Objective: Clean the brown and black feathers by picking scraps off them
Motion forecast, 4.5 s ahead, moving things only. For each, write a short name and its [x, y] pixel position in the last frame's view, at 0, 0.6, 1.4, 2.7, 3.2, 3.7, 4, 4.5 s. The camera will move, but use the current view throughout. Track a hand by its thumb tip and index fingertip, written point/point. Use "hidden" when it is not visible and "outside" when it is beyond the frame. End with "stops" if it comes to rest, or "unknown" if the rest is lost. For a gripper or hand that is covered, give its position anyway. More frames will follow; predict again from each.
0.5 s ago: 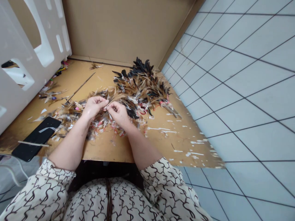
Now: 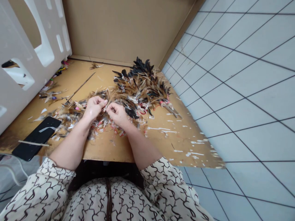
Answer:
left hand: [111, 100]/[104, 104] [114, 106]/[104, 104] [103, 98]/[101, 97] [104, 101]/[103, 100] [105, 102]/[104, 100] [104, 101]/[102, 99] stops
right hand: [106, 109]/[108, 112] [105, 110]/[107, 112] [131, 92]/[131, 94] [118, 103]/[114, 102] [116, 108]/[114, 108] [120, 101]/[120, 102] [116, 104]/[115, 101] [115, 111]/[113, 113]

